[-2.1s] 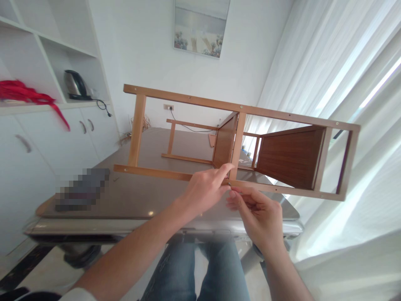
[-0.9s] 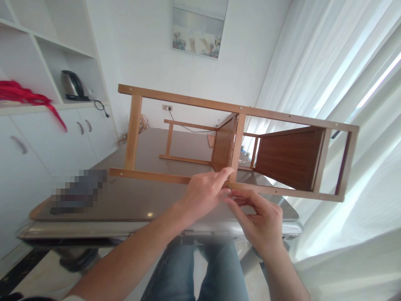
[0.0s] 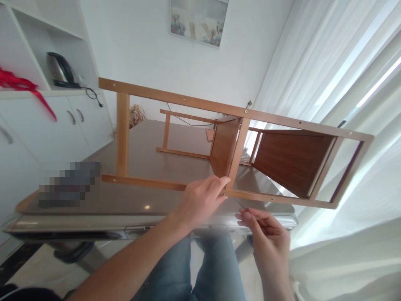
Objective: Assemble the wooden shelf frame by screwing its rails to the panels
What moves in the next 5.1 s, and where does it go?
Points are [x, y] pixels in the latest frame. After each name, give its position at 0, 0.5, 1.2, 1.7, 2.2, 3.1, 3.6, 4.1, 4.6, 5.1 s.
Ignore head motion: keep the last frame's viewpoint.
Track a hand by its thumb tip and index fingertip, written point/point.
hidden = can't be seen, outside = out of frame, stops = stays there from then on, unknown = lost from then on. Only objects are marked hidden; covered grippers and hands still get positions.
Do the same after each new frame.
wooden shelf frame with panels: [229, 150] [225, 162] [219, 169] [222, 166] stops
small metal hex key: [241, 207] [230, 217] [228, 208] [235, 200] [238, 203] [216, 217] [216, 215] [215, 215] [224, 220] [221, 218]
left hand: [225, 196]/[228, 183] [217, 203]/[219, 197] [198, 206]/[197, 210] [184, 196]/[186, 194] [192, 203]/[194, 203] [208, 206]/[207, 207] [207, 206]/[207, 207] [210, 207]/[208, 208] [217, 211]/[216, 210] [216, 212]/[216, 211]
right hand: [247, 213]/[247, 212] [235, 222]/[232, 218] [234, 212]/[232, 210] [238, 204]/[239, 204] [241, 208]/[241, 208] [219, 227]/[218, 226] [218, 225]/[216, 223] [217, 223]/[213, 230] [224, 226]/[224, 228] [217, 232]/[222, 224]

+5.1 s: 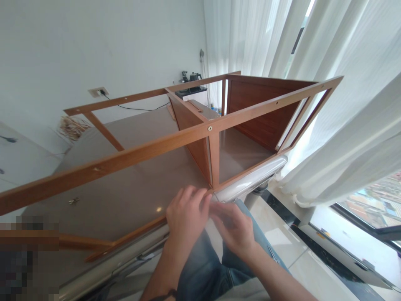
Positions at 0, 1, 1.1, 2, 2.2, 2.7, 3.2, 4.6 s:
left hand: [207, 195]/[207, 193] [209, 193]/[205, 180] stops
right hand: [215, 216]/[216, 205] [217, 213]/[216, 210] [217, 213]/[217, 211] [219, 212]/[217, 209] [222, 206]/[217, 207] [221, 209]/[222, 208] [221, 208]/[223, 204] [224, 205]/[222, 202]

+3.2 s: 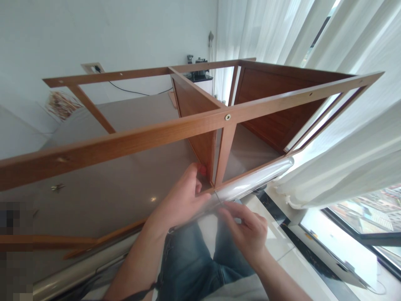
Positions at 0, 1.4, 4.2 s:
wooden shelf frame with panels: [210, 135] [209, 136] [183, 132]
left hand: [207, 193]/[206, 179] [206, 193]/[205, 179] [188, 163]/[179, 151]

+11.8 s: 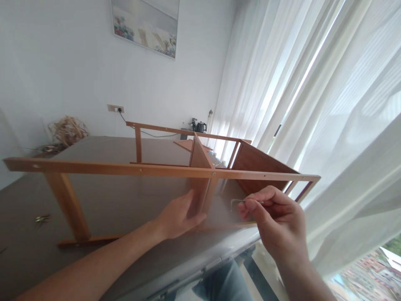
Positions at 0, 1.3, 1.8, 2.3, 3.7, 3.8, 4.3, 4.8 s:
wooden shelf frame with panels: [202, 180] [206, 176] [211, 177] stops
small metal hex key: [237, 201] [235, 178] [234, 181] [233, 179] [232, 180] [230, 179] stops
left hand: [204, 215]/[198, 207] [190, 169]/[202, 171] [196, 174]/[206, 174] [198, 174]/[209, 174] [198, 173]/[209, 172] [197, 173]/[209, 172] [194, 219]/[192, 214] [176, 184]/[157, 189]
right hand: [246, 202]/[249, 203] [242, 185]/[237, 180] [241, 190]/[236, 187] [238, 187]/[234, 182] [238, 185]/[235, 187] [238, 184]/[234, 189] [234, 185]/[232, 190] [236, 183]/[233, 191]

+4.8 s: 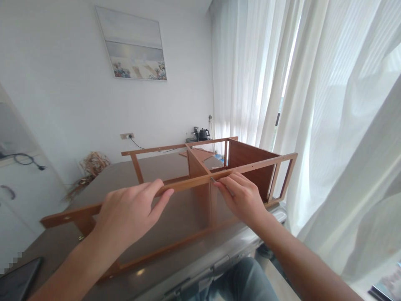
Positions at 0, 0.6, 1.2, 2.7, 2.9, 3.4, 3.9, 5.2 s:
wooden shelf frame with panels: [200, 184] [200, 181] [201, 179] [203, 172] stops
small metal hex key: [213, 180] [213, 177] [214, 177] [215, 215] [215, 215] [214, 217] stops
left hand: [168, 193]/[155, 199] [179, 213]/[181, 210] [216, 222]/[206, 225] [205, 214]/[198, 224] stops
right hand: [218, 183]/[219, 191] [217, 181]/[221, 192] [220, 184]/[219, 189] [219, 221]/[216, 221] [219, 220]/[215, 221] [217, 220]/[217, 226] [215, 220]/[219, 236] [214, 223]/[214, 234]

